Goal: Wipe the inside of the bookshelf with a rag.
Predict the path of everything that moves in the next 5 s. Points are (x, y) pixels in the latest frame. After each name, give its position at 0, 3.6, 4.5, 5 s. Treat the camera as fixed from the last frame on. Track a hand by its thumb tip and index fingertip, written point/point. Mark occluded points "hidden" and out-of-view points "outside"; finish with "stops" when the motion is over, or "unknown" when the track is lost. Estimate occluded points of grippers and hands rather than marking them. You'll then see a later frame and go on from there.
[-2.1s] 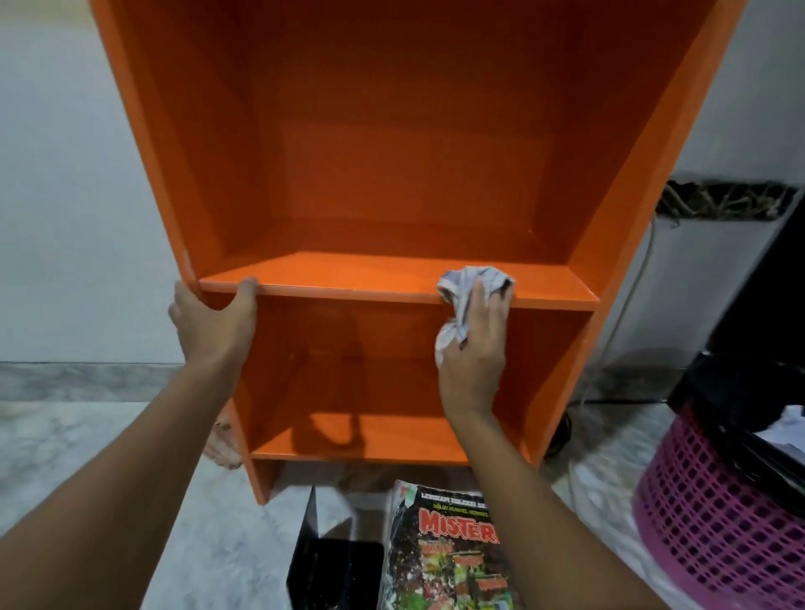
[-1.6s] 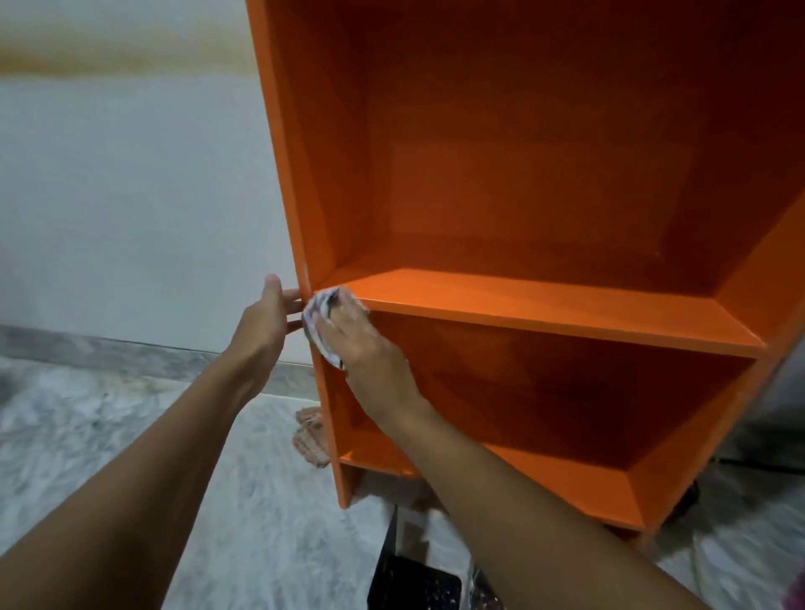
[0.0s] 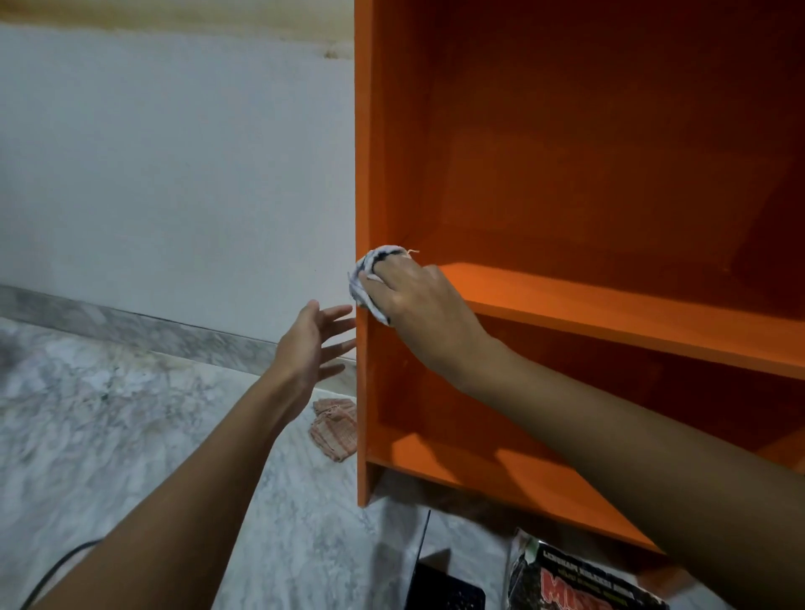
white-grey rag: (372, 277) (505, 410) (543, 406) (560, 532)
left hand: (313, 300)/(356, 309) (440, 477)/(441, 471) (475, 482)/(475, 496) (481, 483)/(484, 498)
right hand: (388, 298)/(370, 278) (518, 418)/(502, 397) (559, 414)/(549, 398) (575, 525)/(545, 503)

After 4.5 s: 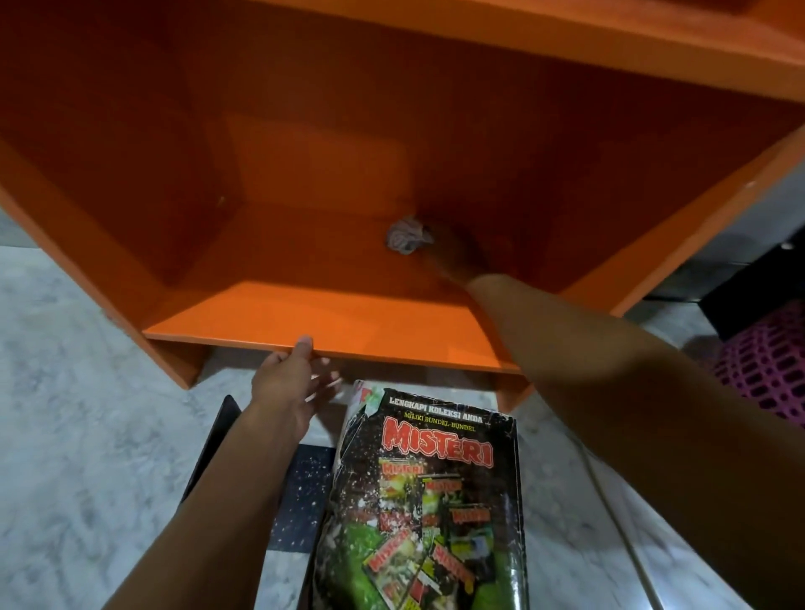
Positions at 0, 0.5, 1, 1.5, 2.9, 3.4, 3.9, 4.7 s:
white-grey rag: (407, 236) (400, 379) (449, 265) (467, 296) (485, 384) (484, 312) (483, 256) (476, 290)
left hand: (310, 339)/(315, 353) (318, 339)/(325, 354) (325, 337)/(329, 351) (327, 338)/(332, 351) (331, 344)/(336, 352) (332, 341)/(342, 363) (330, 339)/(339, 360) (332, 343)/(335, 350)
right hand: (424, 243)/(416, 225) (417, 369)/(385, 350) (459, 269)/(452, 258) (491, 304)/(468, 279) (512, 386)/(484, 359) unknown

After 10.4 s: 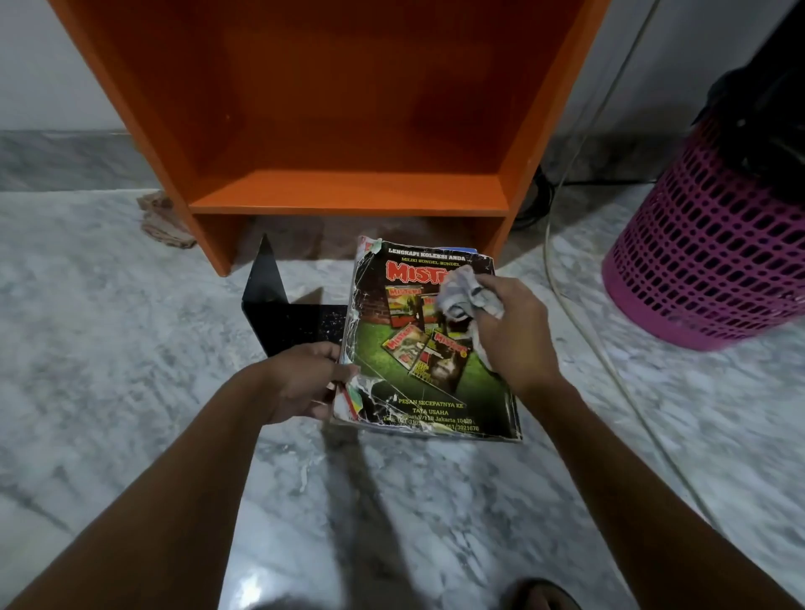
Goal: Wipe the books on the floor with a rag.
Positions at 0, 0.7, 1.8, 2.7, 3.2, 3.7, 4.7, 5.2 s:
white-grey rag: (464, 301) (387, 382) (456, 305) (524, 276) (541, 260) (536, 286) (357, 276) (443, 235)
Misteri magazine: (425, 342) (429, 339) (426, 341) (426, 324) (473, 206) (407, 341) (409, 363) (419, 357)
left hand: (357, 369)/(356, 371) (361, 394)/(358, 390) (366, 362)/(359, 376) (378, 283)/(380, 287) (469, 256)/(468, 222) (494, 382)/(481, 372) (339, 350)/(340, 360) (346, 347)/(345, 360)
right hand: (480, 303)/(480, 270) (402, 396)/(380, 353) (475, 319)/(466, 277) (539, 269)/(548, 252) (555, 233)/(558, 231) (547, 257)/(559, 251) (375, 285)/(349, 252) (458, 252)/(458, 213)

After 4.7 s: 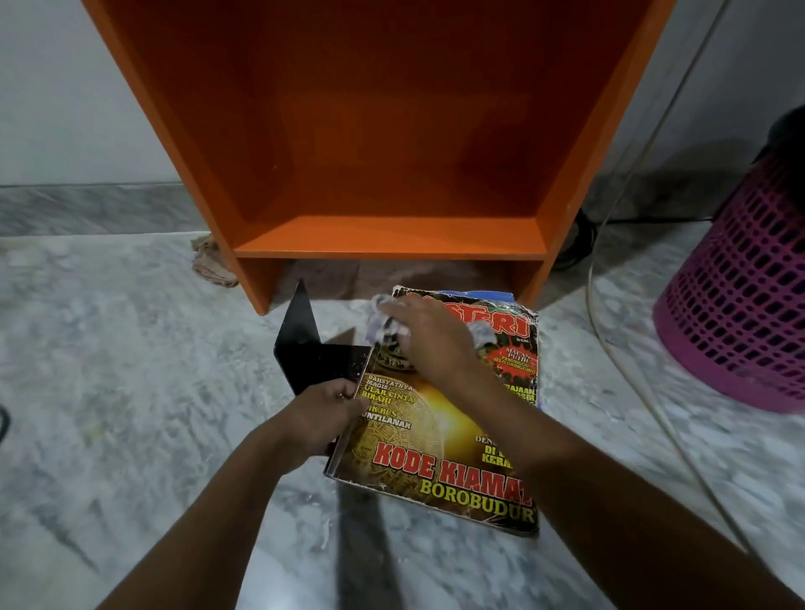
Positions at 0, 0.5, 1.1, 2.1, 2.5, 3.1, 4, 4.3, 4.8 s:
white-grey rag: (389, 321) (477, 281) (515, 269) (428, 431) (415, 370) (507, 283) (492, 341) (513, 306) outside
Misteri magazine: (440, 415) (451, 409) (444, 400) (441, 382) (442, 390) (442, 394) (453, 394) (453, 376) (346, 53)
left hand: (368, 398)/(368, 408) (375, 395)/(373, 408) (371, 375)/(372, 388) (364, 377)/(371, 388) (371, 387)/(384, 395) (373, 385)/(378, 397) (422, 369)/(422, 372) (428, 333)/(432, 329) outside
right hand: (407, 330)/(382, 297) (493, 300)/(493, 260) (527, 283)/(538, 242) (435, 478)/(424, 416) (441, 387)/(416, 339) (527, 303)/(519, 266) (510, 366)/(503, 320) (536, 327)/(516, 278) outside

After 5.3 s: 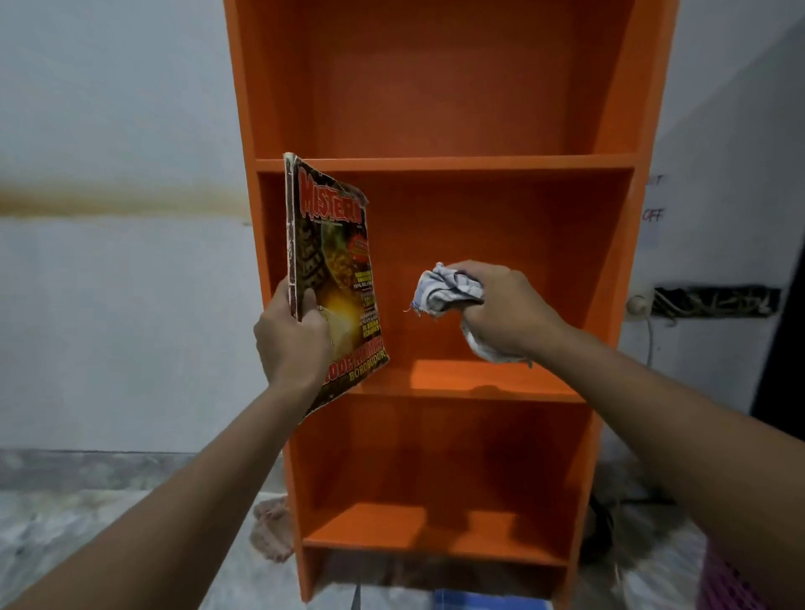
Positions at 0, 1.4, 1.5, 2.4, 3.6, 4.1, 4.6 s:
white-grey rag: (449, 294) (430, 339) (439, 359) outside (493, 575) (517, 595) outside
Misteri magazine: (335, 279) (313, 268) (312, 269) hidden hidden hidden hidden
blue textbook: (491, 601) (491, 601) (491, 601) outside outside outside outside
left hand: (305, 294)/(313, 290) (300, 318)/(288, 314) (313, 327)/(295, 314) outside outside outside outside
right hand: (465, 307)/(436, 272) (438, 347)/(416, 321) (445, 368)/(423, 341) outside (513, 588)/(504, 575) outside/(521, 577) outside

